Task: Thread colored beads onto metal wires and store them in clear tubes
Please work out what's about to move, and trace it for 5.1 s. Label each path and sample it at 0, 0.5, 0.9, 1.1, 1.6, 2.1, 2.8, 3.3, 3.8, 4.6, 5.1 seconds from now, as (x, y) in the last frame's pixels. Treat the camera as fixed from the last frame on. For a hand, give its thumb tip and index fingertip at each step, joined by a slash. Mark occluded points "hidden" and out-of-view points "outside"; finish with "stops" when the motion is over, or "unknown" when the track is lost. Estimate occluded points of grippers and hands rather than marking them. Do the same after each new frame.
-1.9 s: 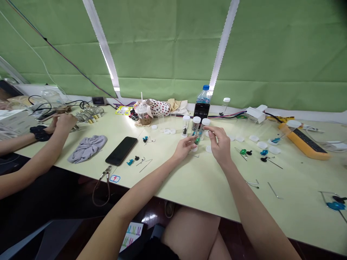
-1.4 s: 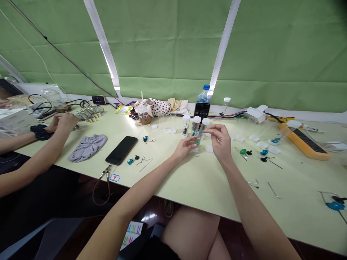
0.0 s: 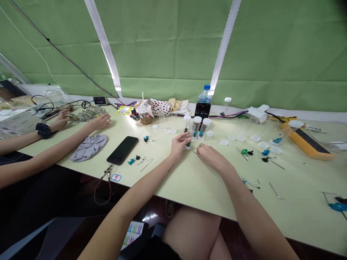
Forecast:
clear plastic tube: (189, 139) (193, 137) (194, 139) (194, 140) (191, 141) (193, 141) (199, 147) (198, 148) (205, 142) (215, 134) (210, 131)
green bead on wire: (188, 145) (189, 142) (189, 143) (189, 144) (189, 147) (190, 149) (199, 153) hidden hidden (212, 139) (208, 136)
thin metal pin: (195, 152) (209, 131) (204, 135) hidden hidden hidden hidden hidden hidden hidden hidden
white tube cap: (210, 149) (210, 149) (210, 149) (210, 149) (210, 147) (207, 132) (202, 134) (201, 139) (209, 132) (220, 123) (213, 122)
left hand: (192, 140)/(190, 133) (194, 143)/(192, 134) (196, 145)/(195, 136) (196, 144)/(196, 136) (194, 141)/(191, 134) (196, 144)/(195, 136) (200, 150)/(202, 142) (189, 135)/(204, 139) unknown
right hand: (201, 152)/(201, 158) (211, 136)/(209, 136) (214, 134)/(207, 133) (214, 133)/(209, 128) (207, 147)/(211, 145) (206, 135)/(207, 127) (202, 138)/(197, 131) (196, 142)/(198, 135) (198, 141)/(198, 136) (215, 130)/(219, 120) (223, 122)/(220, 120)

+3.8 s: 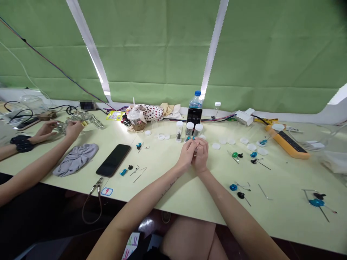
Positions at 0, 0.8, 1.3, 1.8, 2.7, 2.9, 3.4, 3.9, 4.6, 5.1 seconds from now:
clear plastic tube: (198, 148) (207, 139) (202, 136) stops
white tube cap: (202, 138) (212, 129) (205, 128) stops
clear plastic tube: hidden hidden (213, 132) (207, 133) (189, 155) (186, 157) (177, 161) stops
white tube cap: (216, 146) (216, 146) (216, 146) (216, 146) (214, 147) (205, 155) (187, 157) stops
blue bead: (234, 187) (234, 187) (234, 187) (234, 187) (234, 187) (234, 187) (234, 187) (234, 186) (196, 169) (191, 166)
right hand: (191, 148)/(191, 143) (207, 136)/(210, 125) (214, 127)/(211, 125) (202, 133)/(205, 136) (214, 147)/(214, 145) (206, 158)/(203, 155) (244, 175)/(240, 165) (237, 194)/(231, 180) (195, 174)/(193, 169) (194, 167)/(193, 164)

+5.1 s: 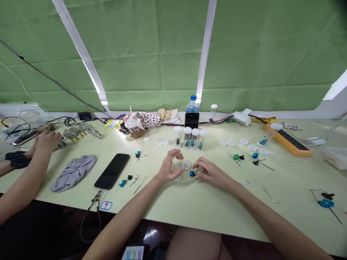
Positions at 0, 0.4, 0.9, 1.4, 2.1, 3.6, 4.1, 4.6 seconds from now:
clear plastic tube: (177, 170) (176, 162) stops
left hand: (184, 169)/(180, 152) (181, 163)/(178, 154) (178, 168)/(171, 152) (190, 189)/(189, 176) (192, 179)/(196, 178) (195, 179)/(194, 167) stops
right hand: (196, 175)/(194, 171) (201, 168)/(199, 172) (203, 168)/(203, 171) (204, 167)/(203, 170) (202, 166)/(199, 169) (204, 165)/(201, 167) (203, 169)/(199, 169) (204, 170)/(197, 170)

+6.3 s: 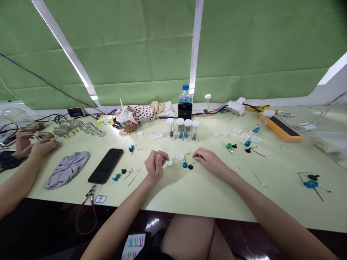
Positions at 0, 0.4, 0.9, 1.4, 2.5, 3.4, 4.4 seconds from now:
straight metal pin: hidden hidden hidden hidden (217, 167) (197, 161) (197, 162)
left hand: (158, 157)/(162, 161) (159, 148)/(156, 145) (170, 151)/(163, 142) (168, 149)/(162, 143) (181, 171)/(181, 171) (196, 178)/(194, 166) (197, 177)/(194, 165)
right hand: (197, 157)/(194, 160) (196, 159)/(193, 163) (197, 156)/(194, 158) (197, 156)/(194, 159) (224, 171)/(224, 175) (202, 158)/(201, 162) (203, 160)/(202, 165)

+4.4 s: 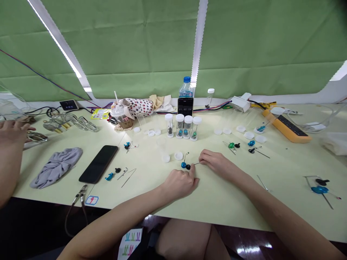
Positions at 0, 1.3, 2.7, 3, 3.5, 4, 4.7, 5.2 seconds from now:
bent wire with green tip: (186, 156) (185, 156) (183, 149) (185, 149) (187, 151) (189, 155) stops
left hand: (196, 180)/(193, 166) (178, 167)/(177, 168) (189, 164)/(189, 160) (189, 165)/(189, 162) (191, 167)/(188, 165) (190, 169)/(189, 167) stops
right hand: (203, 161)/(202, 166) (203, 158)/(203, 161) (198, 166)/(196, 167) (198, 166)/(195, 167) (200, 166)/(196, 166) (202, 169)/(194, 168) stops

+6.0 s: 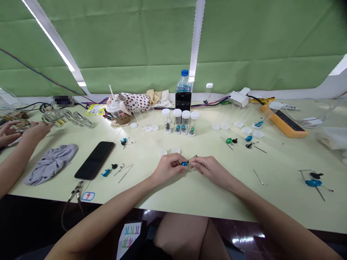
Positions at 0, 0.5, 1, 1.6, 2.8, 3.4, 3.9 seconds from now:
blue bead: (184, 164) (184, 161) (182, 159) (184, 157) (183, 158) stops
bent wire with green tip: (192, 158) (184, 148) (180, 147) (180, 148) (185, 147) (187, 150) (188, 152)
left hand: (188, 168)/(188, 166) (188, 165)/(184, 162) (188, 165)/(188, 158) (187, 161)/(189, 154) (189, 165)/(186, 159) (188, 163)/(186, 159) (187, 163)/(189, 160)
right hand: (193, 163)/(191, 170) (194, 162)/(191, 165) stops

